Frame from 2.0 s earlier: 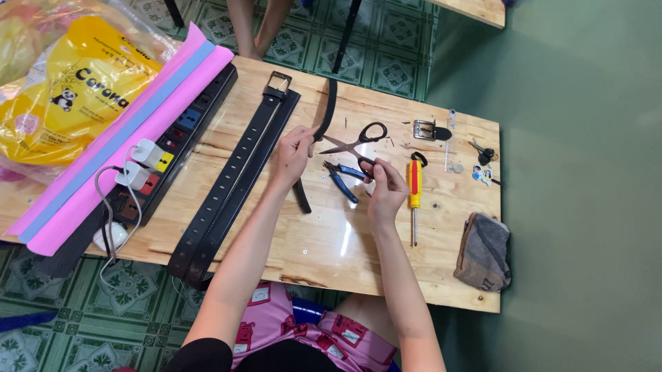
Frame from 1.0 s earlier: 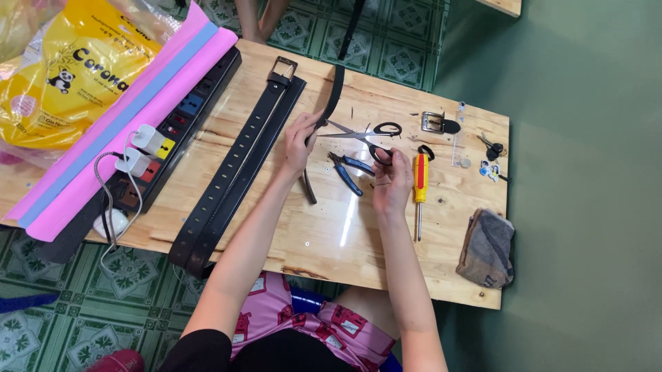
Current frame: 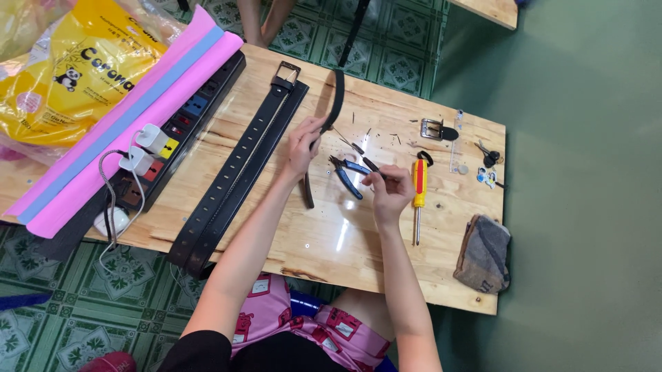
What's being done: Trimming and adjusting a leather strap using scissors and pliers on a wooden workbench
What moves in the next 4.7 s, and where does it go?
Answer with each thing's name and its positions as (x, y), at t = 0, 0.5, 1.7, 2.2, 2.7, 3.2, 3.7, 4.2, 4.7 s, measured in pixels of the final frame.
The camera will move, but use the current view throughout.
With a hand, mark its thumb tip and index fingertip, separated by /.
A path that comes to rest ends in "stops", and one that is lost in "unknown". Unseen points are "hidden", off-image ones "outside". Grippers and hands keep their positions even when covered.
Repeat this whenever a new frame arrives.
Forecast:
black-handled scissors: (358, 152) (365, 160) (358, 145) (357, 141) (363, 139) (366, 153) (370, 148) (368, 143) (366, 149)
left hand: (318, 133)/(328, 116) (329, 140)/(341, 126) (328, 127)/(331, 115) (325, 130)/(327, 117) (327, 133)/(327, 118) (329, 141)/(332, 125) stops
right hand: (372, 171)/(380, 172) (407, 181)/(408, 170) (402, 168)/(394, 160) (394, 163)/(389, 158) (399, 167)/(394, 150) (411, 167)/(397, 162) (417, 166)/(409, 149) (409, 162)/(403, 148) (409, 165)/(394, 163)

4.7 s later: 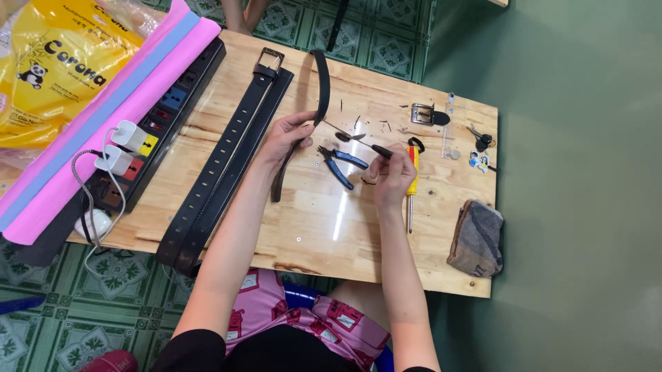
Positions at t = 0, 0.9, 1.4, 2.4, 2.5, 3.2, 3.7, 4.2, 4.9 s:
black-handled scissors: (354, 137) (361, 133) (360, 131) (363, 131) (366, 132) (368, 137) (389, 131) (395, 129) (381, 126)
left hand: (312, 129)/(315, 115) (315, 130)/(320, 116) (318, 129)/(318, 114) (321, 131)/(317, 111) (324, 132)/(321, 111) (327, 141)/(325, 120) (311, 120)/(314, 106) stops
right hand: (398, 152)/(383, 150) (410, 151)/(387, 160) (404, 150)/(382, 162) (412, 147)/(402, 147) (416, 148)/(404, 145) (419, 149)/(412, 143) (429, 164)/(401, 165) (370, 161)/(361, 162) (366, 160)/(371, 171)

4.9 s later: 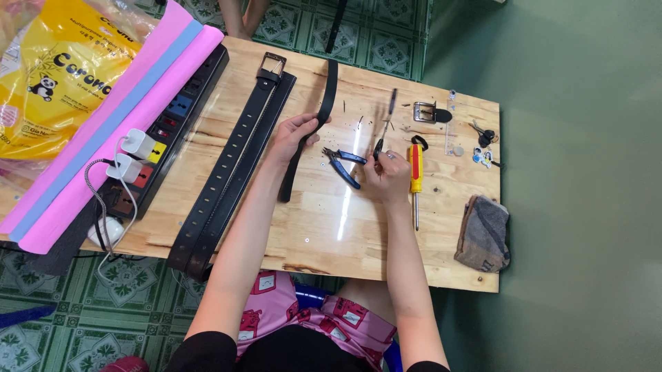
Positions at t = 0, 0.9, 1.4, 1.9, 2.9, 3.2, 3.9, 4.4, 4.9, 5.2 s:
narrow black leather strap: (316, 125) (332, 135) (345, 146) (350, 151) (342, 141) (345, 143) (344, 141) (346, 141) (346, 141) (335, 136)
left hand: (319, 120)/(322, 114) (333, 137)/(334, 129) (346, 153)/(346, 139) (351, 159)/(351, 146) (339, 143)/(342, 134) (343, 145)/(346, 135) (341, 142)/(344, 133) (345, 144)/(349, 136) (345, 146)/(348, 135) (339, 134)/(337, 131)
right hand: (371, 158)/(376, 169) (381, 152)/(384, 155) (352, 149)/(356, 141) (356, 149)/(357, 152) (354, 155)/(348, 140) (353, 156)/(350, 138) (351, 156)/(349, 140) (355, 155)/(352, 139) (357, 152)/(352, 141) (370, 143)/(371, 144)

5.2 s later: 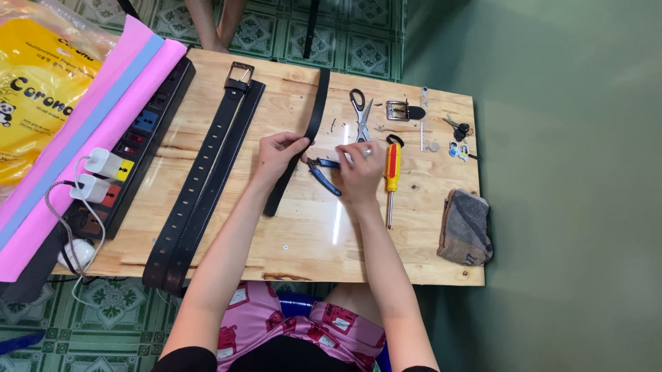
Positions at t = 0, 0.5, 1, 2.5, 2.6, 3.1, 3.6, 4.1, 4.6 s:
black-handled scissors: (362, 125) (361, 124) (352, 122) (313, 144) (327, 145) stops
narrow black leather strap: (306, 143) (301, 141) (299, 140) (290, 142) (292, 140) (284, 135) stops
left hand: (310, 140)/(308, 137) (307, 139)/(299, 130) (304, 135)/(302, 127) (316, 148)/(313, 131) (310, 141)/(316, 137) (287, 134)/(299, 133) (296, 137)/(294, 146) stops
right hand: (341, 146)/(342, 148) (346, 150)/(360, 151) (366, 143)/(370, 148) (324, 156)/(332, 148) (329, 155)/(335, 149) (341, 157)/(349, 155) stops

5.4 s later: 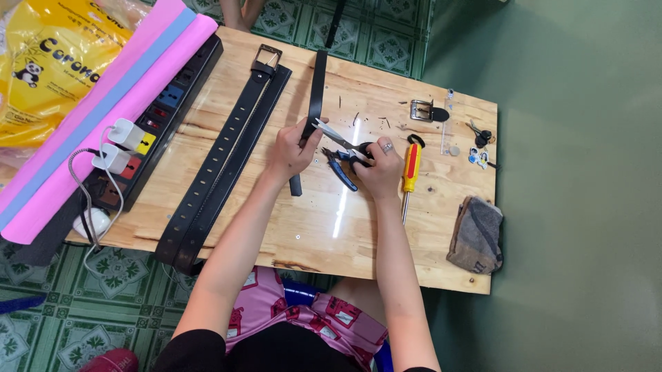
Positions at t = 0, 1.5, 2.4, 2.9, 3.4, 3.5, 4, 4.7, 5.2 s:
left hand: (325, 128)/(317, 142) (317, 126)/(316, 138) (318, 129)/(319, 137) (312, 127)/(319, 129) (313, 128)/(312, 141) (312, 128)/(314, 137) (312, 129)/(317, 131) (312, 130)/(319, 129) (317, 131)/(318, 140)

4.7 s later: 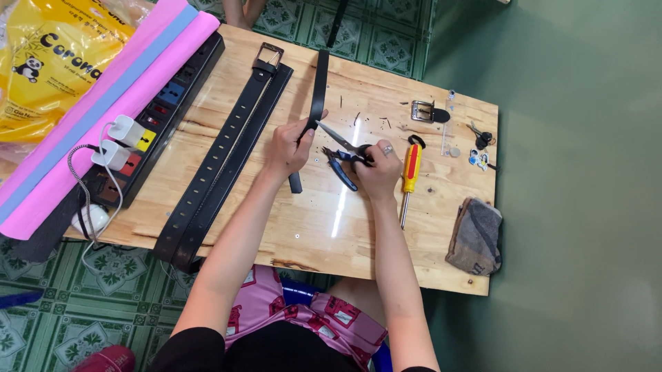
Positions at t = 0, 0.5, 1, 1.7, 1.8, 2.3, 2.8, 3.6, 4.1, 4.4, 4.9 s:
black-handled scissors: (348, 146) (343, 145) (348, 146) (345, 141) (352, 139) (355, 139) (367, 130) (353, 138) (348, 143) (350, 139) (352, 138)
narrow black leather strap: (313, 122) (314, 123) (311, 121) (301, 125) (300, 124) (297, 123) (299, 125) (308, 126) stops
left hand: (314, 129)/(320, 128) (318, 130)/(319, 140) (313, 129)/(324, 120) (310, 134)/(332, 109) (307, 132)/(329, 108) (302, 131)/(329, 110) (312, 135)/(331, 113) (326, 143)/(338, 117) (324, 142)/(334, 109) (319, 137)/(334, 107) (318, 135)/(334, 105)

